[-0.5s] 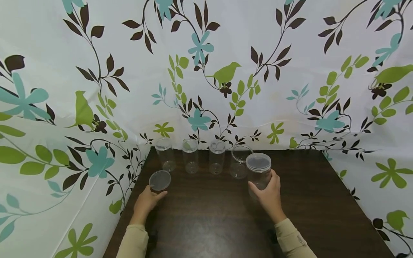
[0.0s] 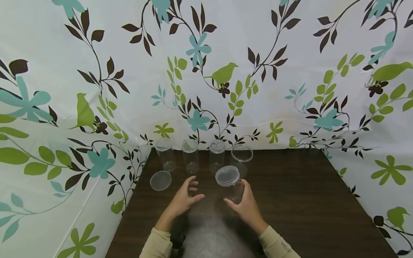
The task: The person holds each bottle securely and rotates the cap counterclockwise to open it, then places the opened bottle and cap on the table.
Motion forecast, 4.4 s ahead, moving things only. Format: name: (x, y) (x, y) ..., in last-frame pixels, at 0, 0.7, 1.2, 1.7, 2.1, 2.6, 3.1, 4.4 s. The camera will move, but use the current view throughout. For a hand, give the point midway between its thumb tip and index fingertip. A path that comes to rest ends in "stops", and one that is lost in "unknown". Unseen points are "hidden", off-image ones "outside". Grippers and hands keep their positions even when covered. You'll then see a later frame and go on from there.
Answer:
clear plastic jar: (230, 192) (217, 200) (216, 202) (216, 205) (215, 205) (214, 204) (214, 208) (213, 210)
translucent round jar lid: (227, 176) (212, 185) (211, 187) (211, 188) (209, 188) (209, 187) (209, 192) (206, 192)
left hand: (197, 188) (212, 187) (211, 190) (211, 190) (211, 189) (211, 188) (211, 194) (207, 194)
right hand: (232, 192) (215, 201) (214, 202) (213, 203) (211, 203) (213, 203) (211, 206) (209, 208)

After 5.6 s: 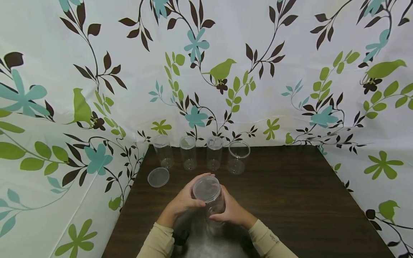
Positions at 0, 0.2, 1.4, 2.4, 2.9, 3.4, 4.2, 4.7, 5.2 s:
clear plastic jar: (212, 206) (212, 206) (212, 205) (213, 200) (212, 209) (213, 202) (215, 199) (212, 209) (214, 200)

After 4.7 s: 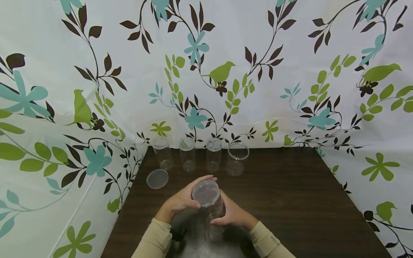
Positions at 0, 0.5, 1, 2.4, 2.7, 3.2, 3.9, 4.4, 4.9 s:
clear plastic jar: (212, 210) (213, 201) (211, 208) (212, 203) (211, 214) (212, 207) (213, 204) (211, 213) (214, 202)

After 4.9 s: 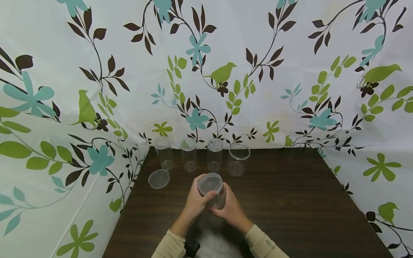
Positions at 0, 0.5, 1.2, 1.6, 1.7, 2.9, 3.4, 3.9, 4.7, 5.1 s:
clear plastic jar: (215, 201) (213, 209) (214, 205) (213, 204) (214, 206) (213, 206) (212, 217) (213, 216) stops
translucent round jar lid: (210, 184) (208, 191) (207, 188) (208, 186) (209, 187) (207, 189) (205, 196) (207, 195) (210, 194) (211, 196)
left hand: (210, 185) (201, 189) (207, 188) (207, 187) (204, 188) (204, 190) (201, 192) (202, 196) (208, 197) (203, 197)
right hand: (212, 198) (210, 206) (209, 203) (210, 202) (210, 205) (209, 205) (209, 211) (210, 212) stops

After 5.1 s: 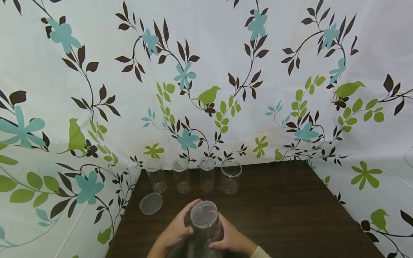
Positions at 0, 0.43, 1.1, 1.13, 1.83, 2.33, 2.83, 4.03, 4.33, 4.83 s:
left hand: (195, 215) (199, 219) (202, 212) (202, 212) (201, 214) (202, 210) (193, 213) (200, 210) (196, 211) (201, 215)

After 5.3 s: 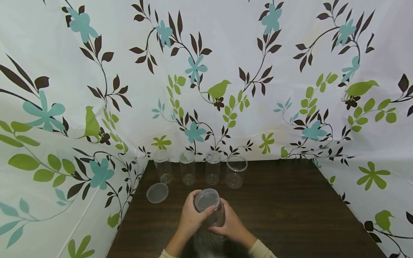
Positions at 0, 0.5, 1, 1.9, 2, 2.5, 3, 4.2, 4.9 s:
clear plastic jar: (214, 218) (217, 214) (227, 206) (255, 187) (259, 185) (262, 178) stops
translucent round jar lid: (206, 201) (198, 196) (173, 191) (174, 197) (174, 197) (175, 197) (177, 196) (181, 193) (181, 193)
left hand: (206, 201) (196, 196) (168, 195) (168, 202) (168, 202) (169, 201) (171, 199) (167, 190) (157, 165)
right hand: (210, 217) (214, 215) (226, 206) (257, 186) (261, 183) (264, 177) stops

